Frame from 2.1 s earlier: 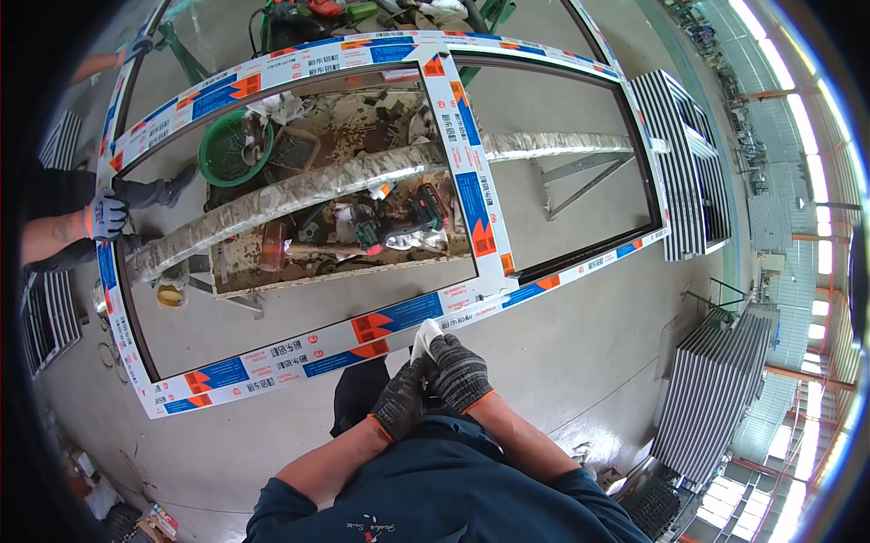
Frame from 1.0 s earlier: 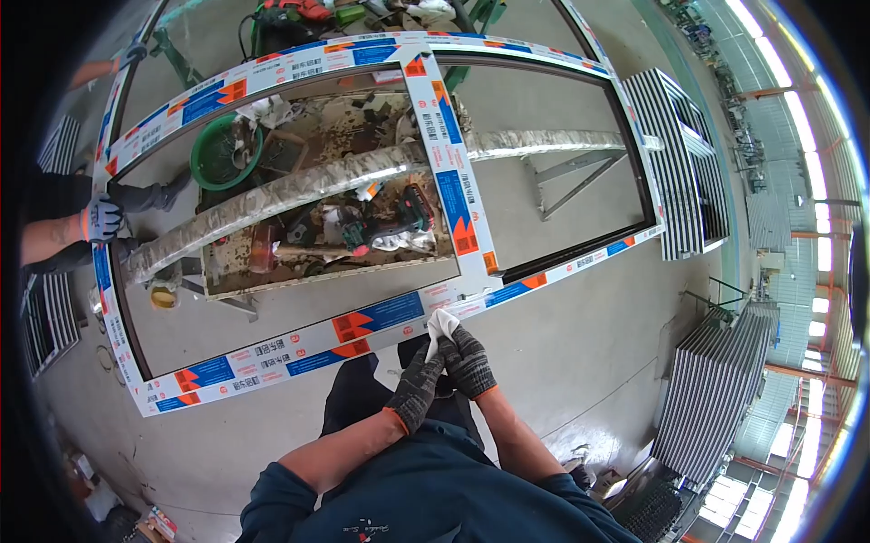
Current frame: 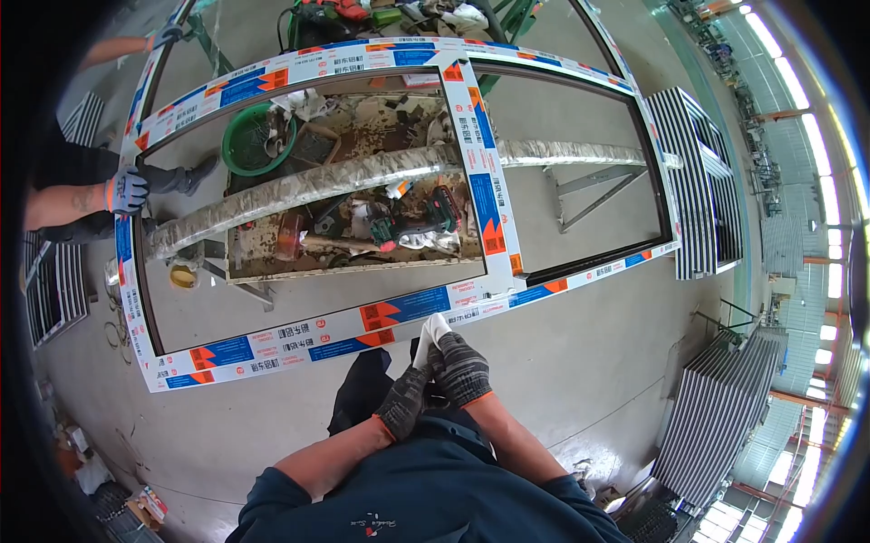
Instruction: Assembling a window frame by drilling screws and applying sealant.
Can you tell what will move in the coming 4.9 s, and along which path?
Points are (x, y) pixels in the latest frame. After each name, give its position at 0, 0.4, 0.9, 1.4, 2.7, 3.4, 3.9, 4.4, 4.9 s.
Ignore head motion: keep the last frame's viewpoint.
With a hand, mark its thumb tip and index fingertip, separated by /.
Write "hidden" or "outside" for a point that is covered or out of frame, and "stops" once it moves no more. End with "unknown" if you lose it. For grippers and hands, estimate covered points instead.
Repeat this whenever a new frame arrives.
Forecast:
white wiping cloth: (431, 335) (435, 332) (454, 328) (500, 317) (510, 316) (514, 315) (513, 311) (501, 309) (500, 319)
left hand: (429, 365)/(443, 362) (425, 356)/(441, 348) (449, 350)/(466, 353) (493, 344)/(502, 347) (510, 343)/(523, 346) (516, 344)/(529, 347) (512, 338)/(527, 345) (498, 347)/(508, 342) (508, 351)/(516, 346)
right hand: (433, 351)/(438, 325) (431, 355)/(440, 324) (447, 348)/(460, 319) (500, 323)/(496, 311) (516, 333)/(515, 307) (521, 330)/(521, 316) (515, 327)/(518, 310) (498, 324)/(500, 309) (503, 324)/(507, 299)

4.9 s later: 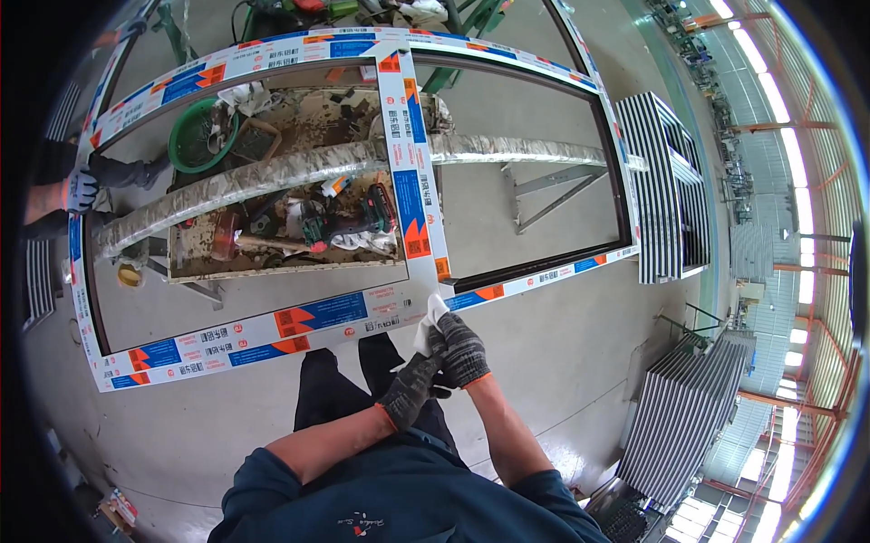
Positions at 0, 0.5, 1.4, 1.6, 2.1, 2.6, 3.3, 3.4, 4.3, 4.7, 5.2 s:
white wiping cloth: (428, 324) (403, 335) (377, 336) (377, 342) (360, 331) (375, 326) (342, 338) (367, 339) (424, 323) (393, 327) (379, 339)
left hand: (435, 360)/(445, 354) (411, 370)/(419, 361) (381, 360)/(383, 344) (380, 365)/(383, 351) (359, 365)/(364, 359) (371, 354)/(375, 352) (345, 371)/(352, 364) (364, 371)/(371, 362) (421, 346)/(429, 336) (391, 356)/(399, 345) (383, 371)/(387, 357)
right hand: (432, 330)/(437, 303) (413, 340)/(413, 315) (386, 352)/(391, 322) (381, 357)/(391, 324) (362, 355)/(369, 323) (371, 346)/(379, 319) (345, 353)/(351, 326) (363, 347)/(368, 328) (426, 327)/(434, 315) (394, 341)/(399, 322) (381, 349)/(382, 328)

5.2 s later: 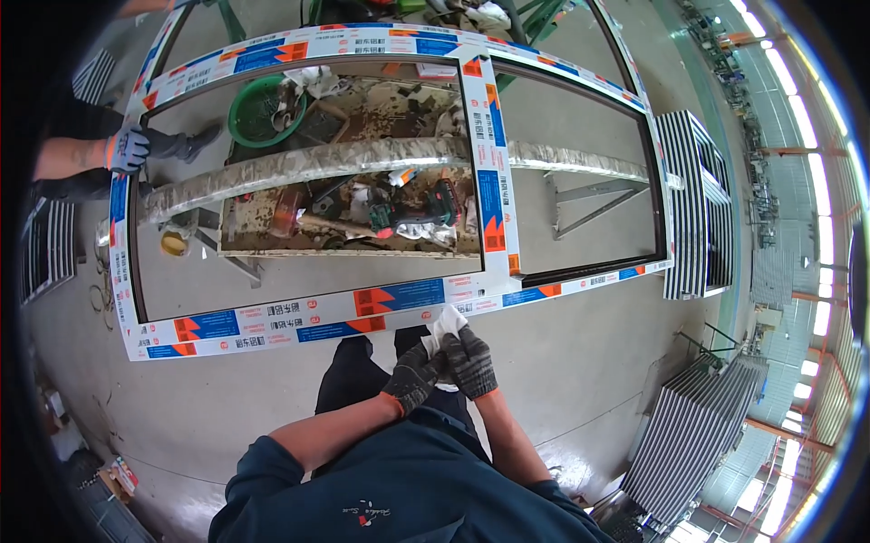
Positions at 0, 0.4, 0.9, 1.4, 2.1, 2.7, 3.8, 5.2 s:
white wiping cloth: (444, 327) (438, 325) (439, 321) (449, 315) (507, 312) (495, 302) (422, 312) (423, 313)
left hand: (448, 357)/(450, 344) (434, 357)/(440, 343) (441, 349)/(448, 343) (447, 343)/(459, 335) (501, 335)/(503, 333) (482, 320)/(490, 326) (431, 345)/(437, 331) (427, 356)/(429, 344)
right hand: (446, 336)/(446, 317) (432, 341)/(445, 315) (436, 334)/(443, 308) (446, 331)/(454, 313) (506, 318)/(520, 300) (489, 314)/(494, 306) (428, 327)/(430, 309) (419, 332)/(427, 308)

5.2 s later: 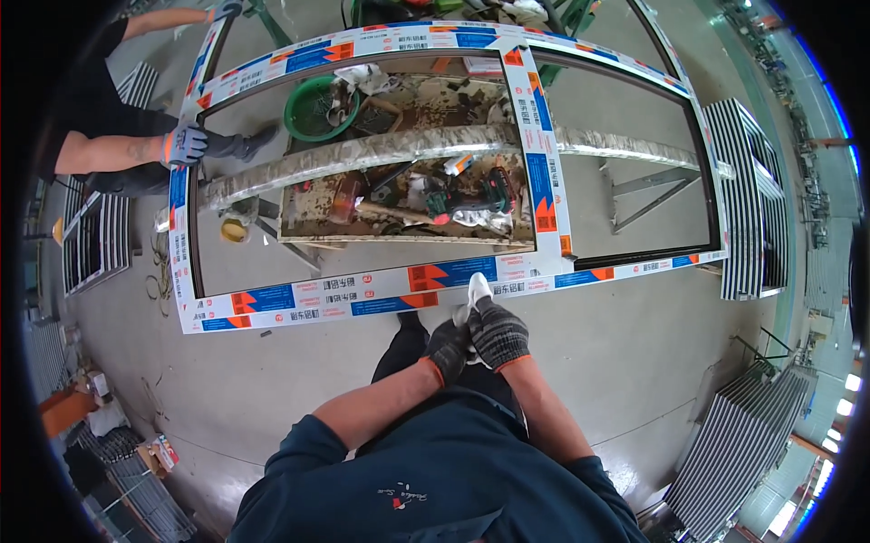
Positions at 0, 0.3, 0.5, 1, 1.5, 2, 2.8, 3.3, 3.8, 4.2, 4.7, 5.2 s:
white wiping cloth: (474, 296) (457, 293) (461, 297) (430, 307) (456, 303) (526, 299) (547, 265) (544, 281) (462, 287) (461, 285) (454, 291) (602, 315)
left hand: (478, 339)/(481, 328) (461, 337)/(467, 326) (466, 314)/(475, 310) (438, 342)/(447, 330) (462, 335)/(475, 330) (520, 317)/(524, 316) (553, 286)/(554, 295) (539, 303)/(539, 308) (471, 321)/(484, 315) (472, 318)/(479, 318) (467, 318)/(473, 323) (528, 323)/(533, 317)
right hand: (469, 313)/(478, 290) (455, 311)/(462, 291) (456, 310)/(465, 294) (433, 325)/(434, 317) (456, 325)/(461, 309) (522, 313)/(524, 307) (552, 272)/(561, 256) (538, 290)/(549, 276) (468, 307)/(470, 299) (464, 306)/(465, 293) (459, 316)/(459, 303) (627, 288)/(608, 298)

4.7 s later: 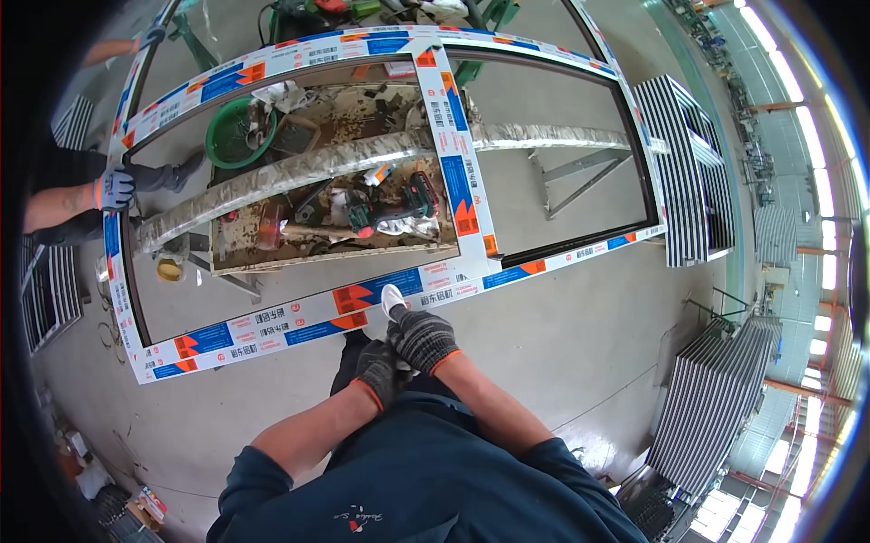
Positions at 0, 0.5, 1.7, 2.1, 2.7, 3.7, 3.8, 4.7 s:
white wiping cloth: (391, 303) (544, 313) (447, 293) (325, 329) (288, 318) (357, 334) (398, 354) (449, 341)
white and orange sealant tube: (378, 174) (378, 174) (378, 174) (378, 174) (378, 174) (434, 262) (496, 296) (495, 286)
left hand: (408, 328)/(415, 333) (468, 329)/(473, 322) (384, 380)/(386, 371) (328, 374)/(321, 354) (285, 300)/(265, 297) (357, 326)/(362, 317) (431, 340)/(433, 316) (418, 303)/(443, 301)
right hand: (400, 327)/(399, 313) (567, 283)/(548, 295) (461, 282)/(477, 276) (328, 348)/(336, 327) (387, 211)/(397, 191) (416, 291)/(408, 248) (455, 317)/(459, 280) (434, 317)/(441, 286)

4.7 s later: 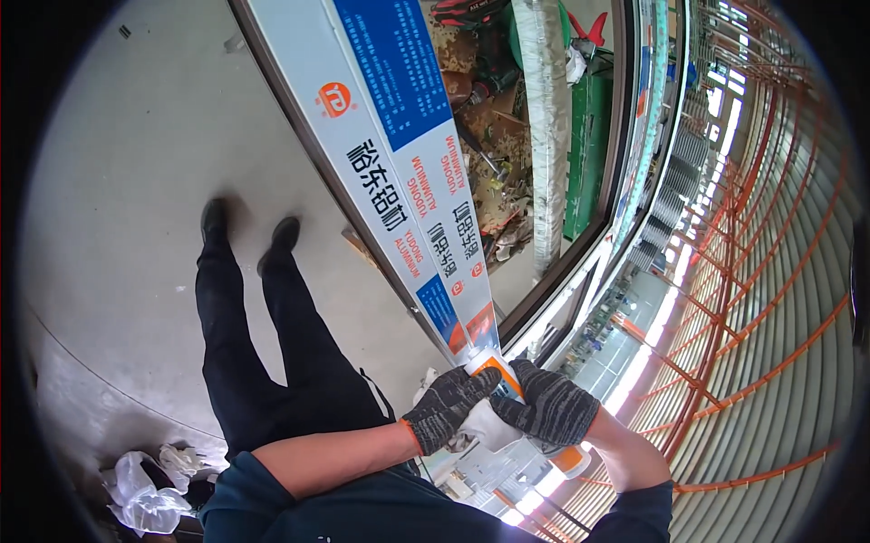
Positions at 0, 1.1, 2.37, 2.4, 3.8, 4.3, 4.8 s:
white wiping cloth: (483, 425) (494, 420) (498, 429) (496, 428) (485, 457) (423, 420) (381, 467)
white and orange sealant tube: (527, 410) (535, 409) (531, 419) (528, 417) (543, 389) (514, 393) hidden
left hand: (495, 377)/(495, 387) (500, 365)/(508, 382) (486, 398)/(492, 386) (488, 396)/(493, 386) (483, 433)/(495, 418) (442, 353)/(441, 353) (363, 440)/(397, 399)
right hand: (501, 403)/(509, 378) (505, 393)/(514, 375) (496, 399)/(500, 382) (497, 398)/(500, 381) (554, 368)/(560, 360) (534, 372)/(525, 374) (473, 262)/(464, 257)

